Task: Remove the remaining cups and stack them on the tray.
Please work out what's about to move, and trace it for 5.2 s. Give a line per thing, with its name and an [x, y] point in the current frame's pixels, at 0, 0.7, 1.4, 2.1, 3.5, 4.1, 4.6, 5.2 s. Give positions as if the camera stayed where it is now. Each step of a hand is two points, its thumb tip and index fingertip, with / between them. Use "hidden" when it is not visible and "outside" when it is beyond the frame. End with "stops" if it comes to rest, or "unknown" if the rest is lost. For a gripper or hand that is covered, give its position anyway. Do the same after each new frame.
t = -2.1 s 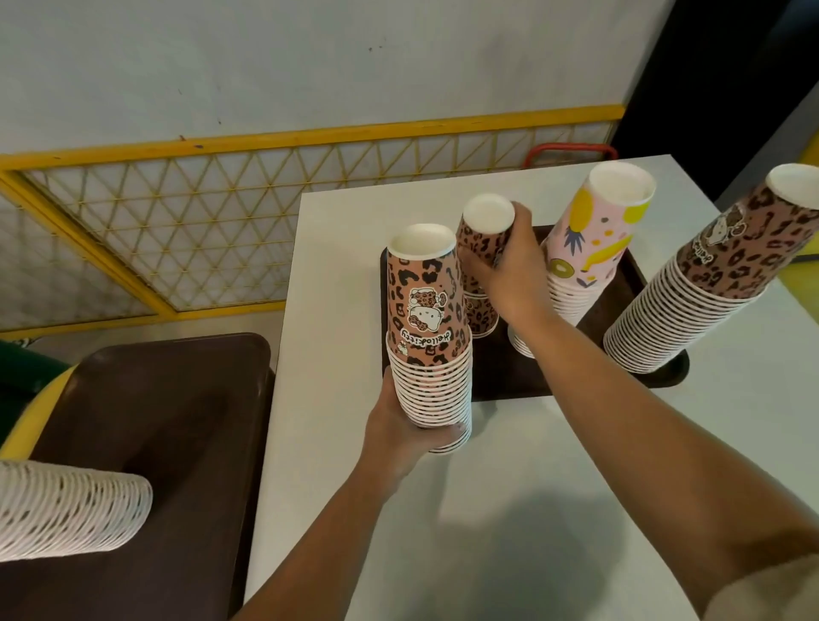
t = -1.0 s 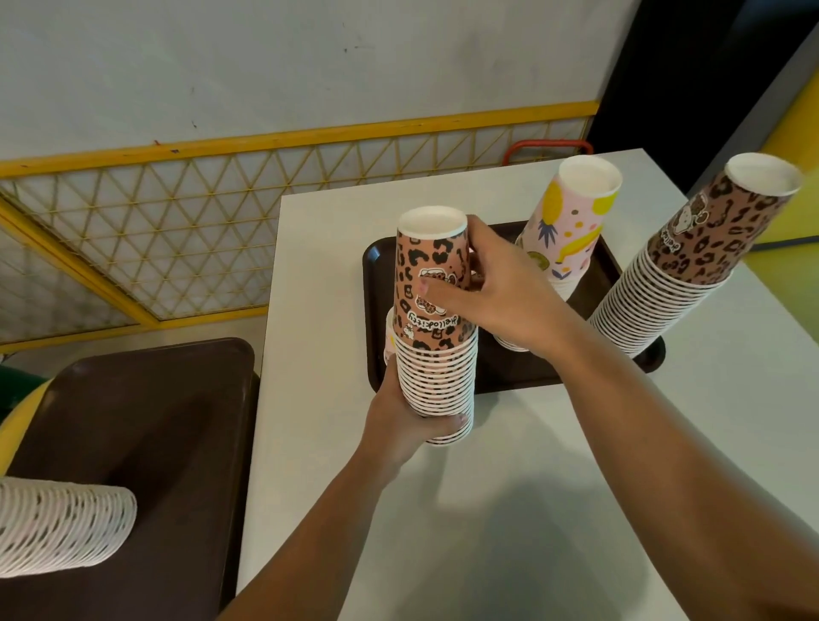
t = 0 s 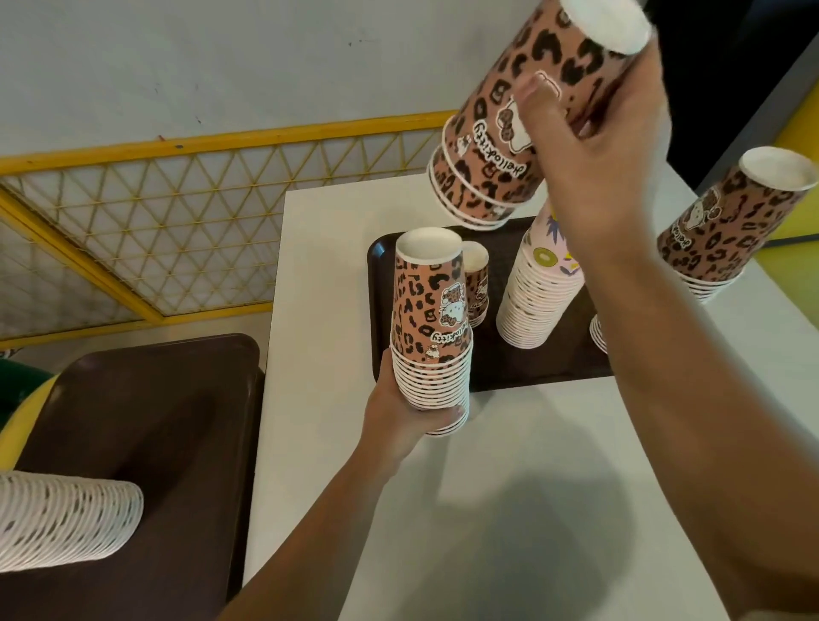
stack of leopard-print paper cups: [431, 333] [434, 329] [451, 376] [428, 339] [447, 379] [438, 344] [440, 347] [444, 378]
few nested leopard-print cups: [531, 115] [476, 264] hidden hidden hidden hidden hidden hidden
few nested leopard-print cups: [430, 294] [433, 290] [460, 286] [471, 224] hidden hidden hidden hidden
few nested leopard-print cups: hidden hidden hidden [426, 310] [460, 268] [466, 218] [466, 229] [466, 229]
few nested leopard-print cups: hidden hidden hidden hidden hidden [436, 319] [437, 304] [456, 267]
left hand: [470, 415]/[418, 344] [473, 408]/[419, 336] [486, 420]/[436, 345] [467, 413]/[414, 340] [487, 416]/[438, 339] [477, 414]/[428, 340] [479, 403]/[431, 333] [486, 414]/[439, 338]
right hand: [529, 75]/[582, 39] [455, 227]/[495, 188] [448, 276]/[464, 214] [459, 226]/[491, 178] [447, 253]/[465, 193] [450, 222]/[482, 168] [418, 301]/[428, 240] [442, 248]/[462, 194]

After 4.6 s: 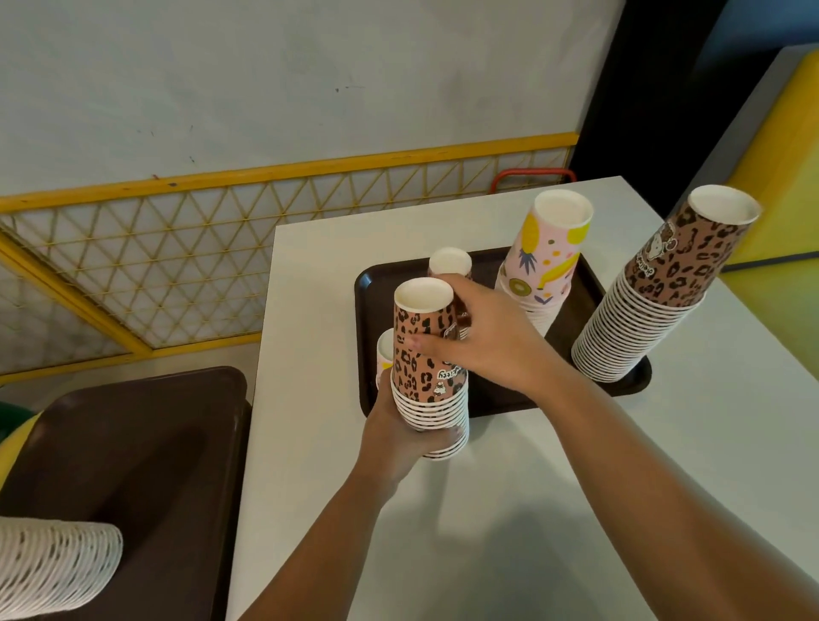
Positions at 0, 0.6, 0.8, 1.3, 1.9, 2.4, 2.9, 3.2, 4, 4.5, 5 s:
stack of leopard-print paper cups: [430, 382] [434, 413] [430, 384] [430, 380] [438, 393] [432, 403] [425, 385] [426, 382] [434, 418] [432, 420] [434, 406]
few nested leopard-print cups: [426, 339] [441, 305] [471, 194] [451, 264] [461, 276] [461, 276] [461, 276] hidden hidden hidden hidden
few nested leopard-print cups: hidden hidden [429, 366] [427, 358] [440, 363] [458, 301] [465, 244] [462, 275] stops
few nested leopard-print cups: hidden hidden hidden hidden hidden hidden [423, 367] [424, 364] [438, 340] [431, 343] [431, 355]
right hand: [405, 339]/[414, 279] [427, 289]/[445, 237] [465, 182]/[504, 138] [432, 264]/[468, 208] [413, 364]/[424, 303] [430, 270]/[453, 223] [448, 232]/[487, 184] [436, 260]/[469, 210] [417, 308]/[431, 265] [412, 312]/[426, 265] [404, 335]/[424, 287]

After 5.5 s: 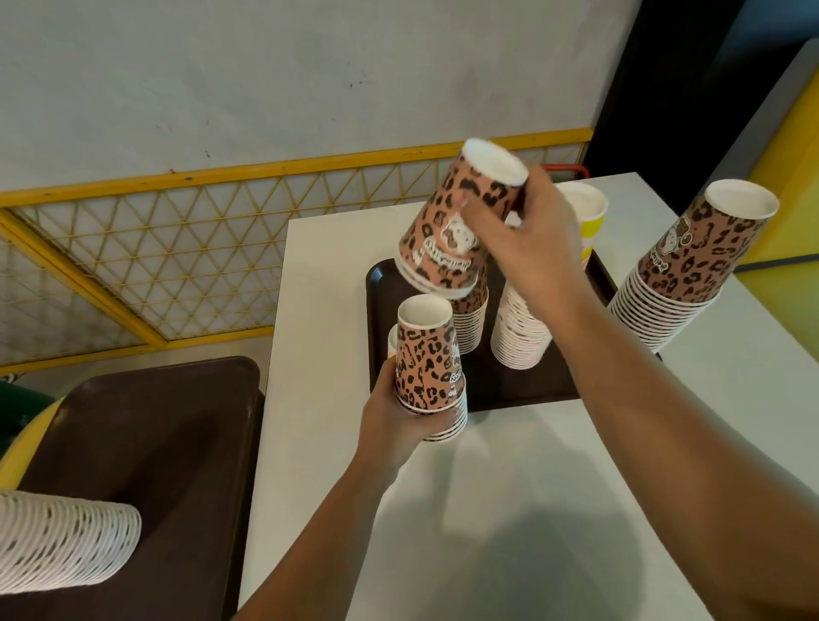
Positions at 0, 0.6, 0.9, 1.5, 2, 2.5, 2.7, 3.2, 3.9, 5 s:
stack of leopard-print paper cups: [429, 368] [429, 363] [437, 363] [447, 400] [444, 372] [436, 362] [439, 357] [450, 371] [448, 388] [444, 357]
few nested leopard-print cups: [458, 220] [472, 258] [472, 258] [472, 258] [472, 258] hidden hidden hidden hidden hidden
few nested leopard-print cups: [427, 351] [428, 345] [436, 344] [451, 335] [491, 165] [478, 241] [478, 241] [478, 241] [478, 241] hidden
few nested leopard-print cups: hidden hidden hidden hidden hidden [436, 349] [438, 343] [452, 334] [460, 308] [475, 250]
left hand: [467, 419]/[427, 359] [467, 415]/[426, 351] [476, 411]/[436, 350] [484, 422]/[440, 356] [481, 423]/[437, 365] [466, 410]/[431, 361] [472, 402]/[435, 355] [479, 405]/[442, 342] [478, 410]/[441, 347] [482, 400]/[442, 344]
right hand: [458, 188]/[488, 151] [448, 256]/[485, 189] [418, 333]/[450, 255] [430, 327]/[444, 271] [459, 167]/[511, 109] [453, 230]/[493, 178] [418, 325]/[446, 259] [425, 332]/[444, 274] [440, 302]/[449, 252] [418, 345]/[442, 279]

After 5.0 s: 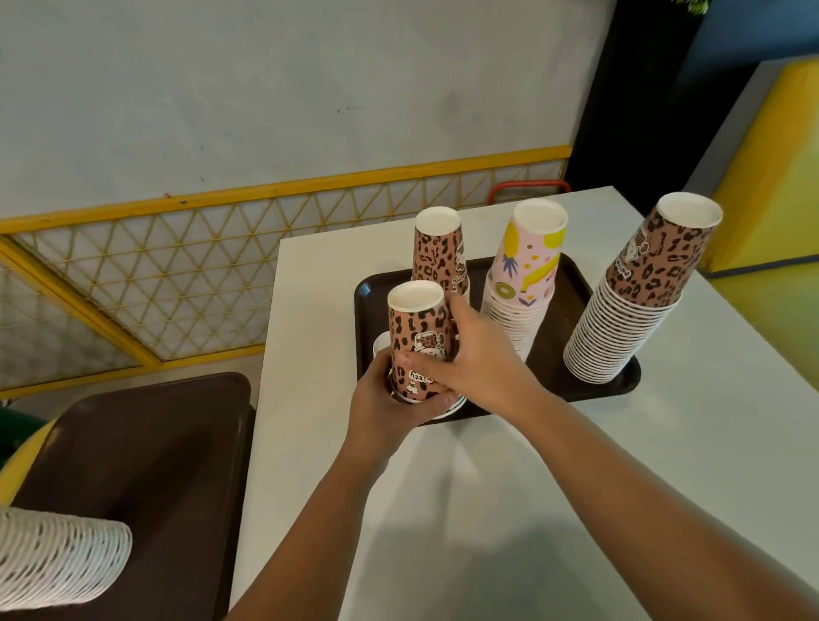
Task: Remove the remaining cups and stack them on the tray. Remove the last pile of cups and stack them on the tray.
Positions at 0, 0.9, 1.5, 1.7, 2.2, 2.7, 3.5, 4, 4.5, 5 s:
stack of leopard-print paper cups: [424, 365] [418, 356] [412, 240] [443, 159] [438, 239] stops
stack of pink fruit-print paper cups: [58, 557] [58, 557] [58, 557] [58, 557] [58, 557] [58, 557] [58, 557] outside outside [150, 424]
few nested leopard-print cups: [421, 339] [439, 176] [441, 243] [442, 266] hidden hidden hidden hidden hidden hidden
left hand: [457, 404]/[422, 352] [447, 409]/[412, 353] [449, 296]/[405, 238] [431, 226]/[396, 162] [404, 245]/[414, 242] [344, 291]/[346, 279] outside [49, 564]/outside [123, 571]/[61, 528] [259, 493]/[214, 421]
right hand: [395, 353]/[418, 291] [412, 186]/[459, 130] [391, 278]/[423, 199] [411, 195]/[461, 136] [414, 264]/[453, 224] [408, 274]/[451, 222] [13, 540]/[3, 485] outside outside/[1, 483] [128, 466]/[179, 373]

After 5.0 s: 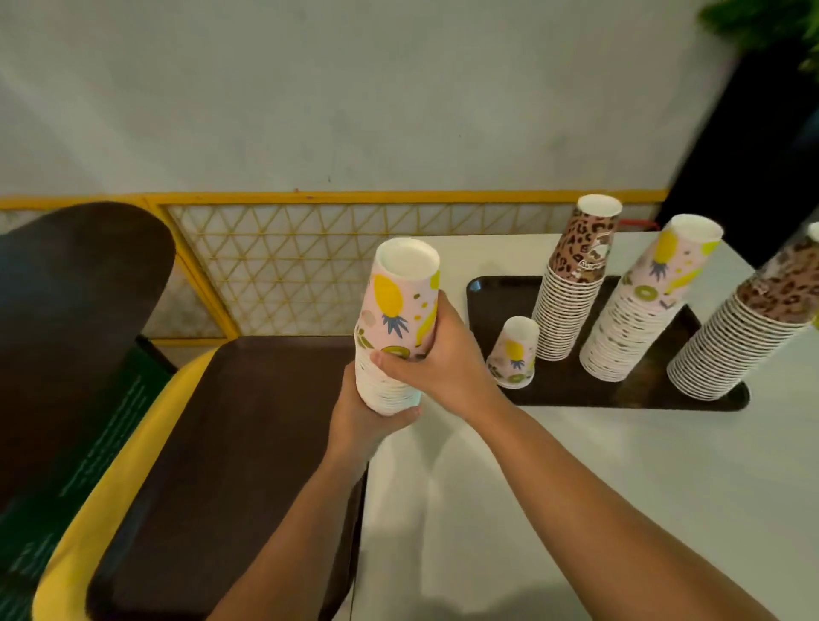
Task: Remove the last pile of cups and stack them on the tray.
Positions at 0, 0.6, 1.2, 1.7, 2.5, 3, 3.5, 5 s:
stack of pink fruit-print paper cups: [395, 327] [510, 337] [498, 357] [488, 379] [475, 352] [486, 381] [472, 357] [486, 371]
few nested pink fruit-print cups: hidden [549, 286] [561, 288] [566, 248] [579, 314] [579, 314] [579, 314] hidden
few nested pink fruit-print cups: hidden hidden hidden hidden [483, 313] [523, 294] [575, 246] [541, 342]
few nested pink fruit-print cups: hidden hidden hidden hidden hidden hidden [477, 326] [542, 266]
left hand: [427, 414]/[382, 357] [562, 413]/[508, 357] [543, 418]/[498, 364] [527, 420]/[487, 370] [519, 409]/[476, 361] [526, 413]/[489, 360] [516, 413]/[474, 363] [530, 408]/[487, 360]
right hand: [374, 356]/[405, 298] [523, 333]/[539, 279] [525, 297]/[540, 258] [544, 240]/[559, 221] [533, 287]/[551, 259] [513, 283]/[524, 254] [586, 229]/[600, 223] [566, 223]/[571, 212]

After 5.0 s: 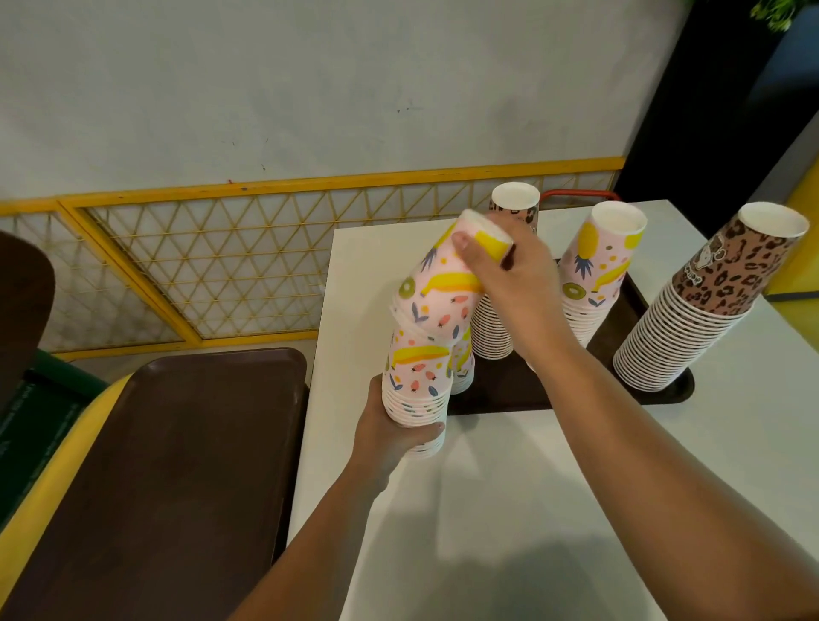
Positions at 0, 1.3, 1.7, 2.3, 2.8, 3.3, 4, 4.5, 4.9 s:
stack of pink fruit-print paper cups: [418, 382] [417, 400] [403, 375] [413, 382] [413, 405] [417, 409] [404, 380] [409, 375] [415, 410]
few nested pink fruit-print cups: [449, 275] hidden [452, 345] hidden hidden hidden hidden hidden hidden
few nested pink fruit-print cups: [420, 361] [427, 315] [481, 258] hidden hidden hidden [451, 346] hidden hidden
few nested pink fruit-print cups: hidden hidden [404, 350] [415, 348] [424, 320] [424, 332] [468, 268] [455, 299] hidden
few nested pink fruit-print cups: hidden hidden hidden hidden hidden hidden [403, 364] [407, 354] [413, 331]
right hand: [462, 228]/[474, 212] [416, 295]/[432, 269] [481, 238]/[508, 215] [395, 334]/[417, 284] [418, 292]/[432, 266] [399, 306]/[428, 275] [458, 240]/[491, 212] [388, 346]/[414, 289] [401, 315]/[419, 285]

